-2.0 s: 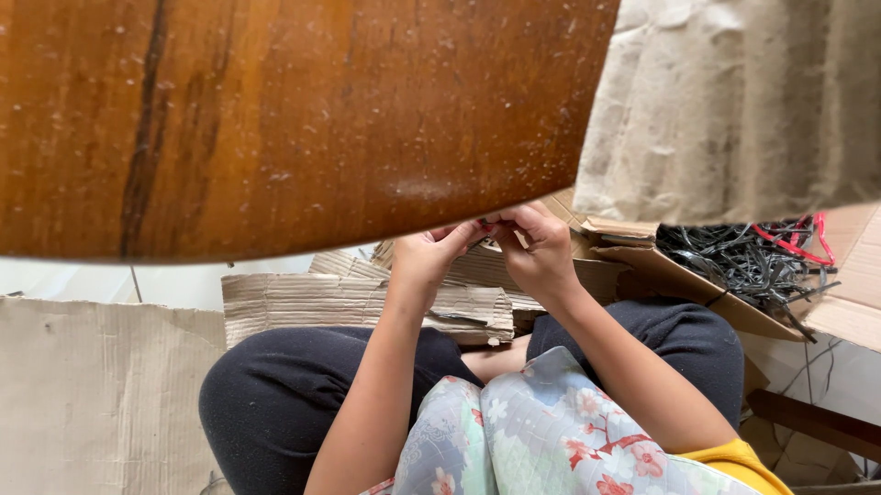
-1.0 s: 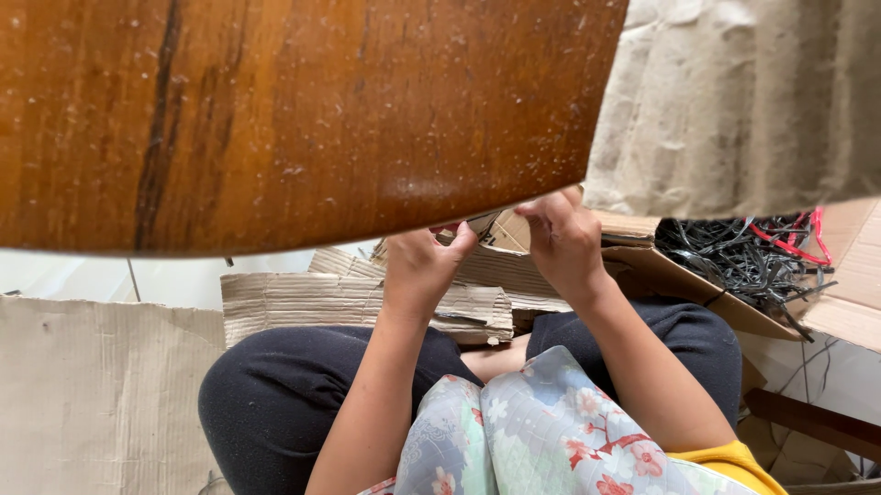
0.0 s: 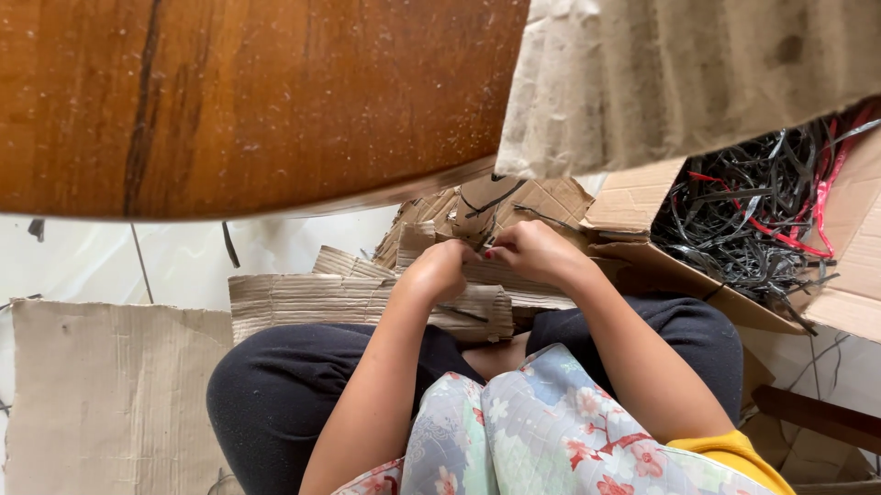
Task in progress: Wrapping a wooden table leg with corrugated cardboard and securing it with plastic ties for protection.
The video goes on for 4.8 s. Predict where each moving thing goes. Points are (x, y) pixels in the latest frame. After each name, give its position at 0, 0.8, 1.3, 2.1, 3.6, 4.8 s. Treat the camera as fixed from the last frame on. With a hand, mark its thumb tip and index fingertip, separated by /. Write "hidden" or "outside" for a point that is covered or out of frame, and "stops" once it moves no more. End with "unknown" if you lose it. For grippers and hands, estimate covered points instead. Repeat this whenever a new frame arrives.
black plastic tie: (480, 253) (498, 223) (479, 213) (452, 202) (479, 242) (469, 253)
left hand: (460, 276)/(479, 265) (484, 253)/(505, 244) (450, 217)/(451, 220) (416, 210)/(423, 202) (464, 239)/(470, 239) (468, 243)/(473, 235)
right hand: (495, 253)/(495, 255) (519, 190)/(514, 193) (524, 200)/(520, 201) (501, 206)/(501, 210) (493, 272)/(489, 266) (486, 280)/(483, 278)

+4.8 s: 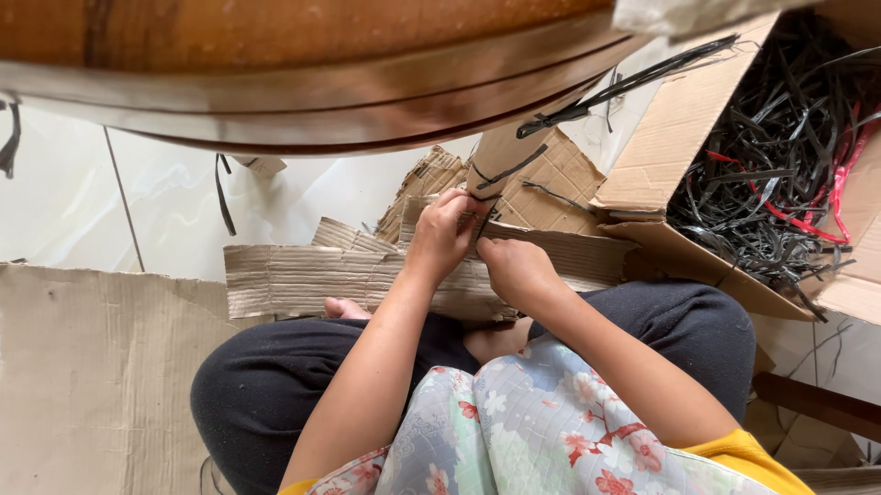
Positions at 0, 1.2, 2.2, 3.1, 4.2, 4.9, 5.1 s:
black plastic tie: (478, 231) (476, 212) (473, 226) (472, 198) (493, 217) stops
left hand: (478, 220)/(483, 212) (473, 207)/(477, 199) (460, 214)/(471, 215) (424, 179)/(439, 180) (491, 212)/(487, 208) stops
right hand: (494, 259)/(491, 257) (488, 222)/(481, 223) (485, 238)/(479, 225) (516, 198)/(510, 194) (501, 231)/(497, 223) (505, 218)/(502, 209) (496, 211)/(496, 202)

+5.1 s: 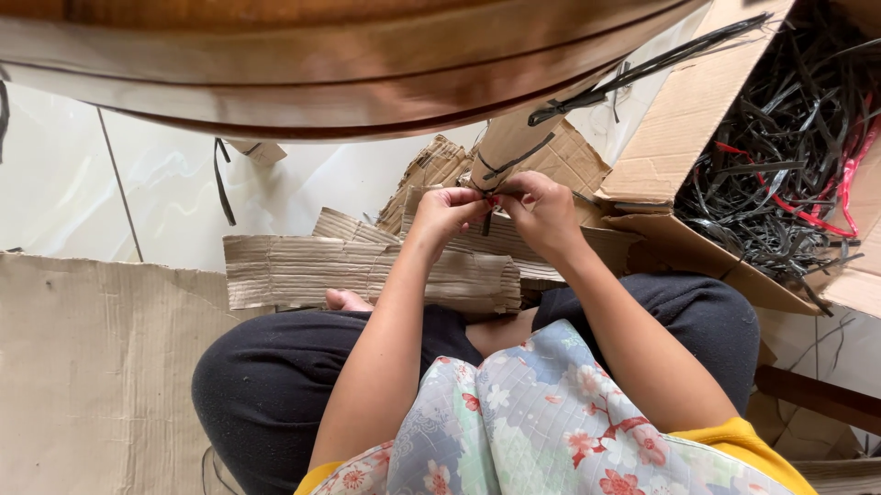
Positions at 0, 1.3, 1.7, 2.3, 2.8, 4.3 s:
right hand: (498, 200)/(498, 191) (495, 199)/(503, 186) (491, 200)/(503, 188) (493, 193)/(501, 192) (492, 216)/(492, 229) (499, 227)/(498, 239)

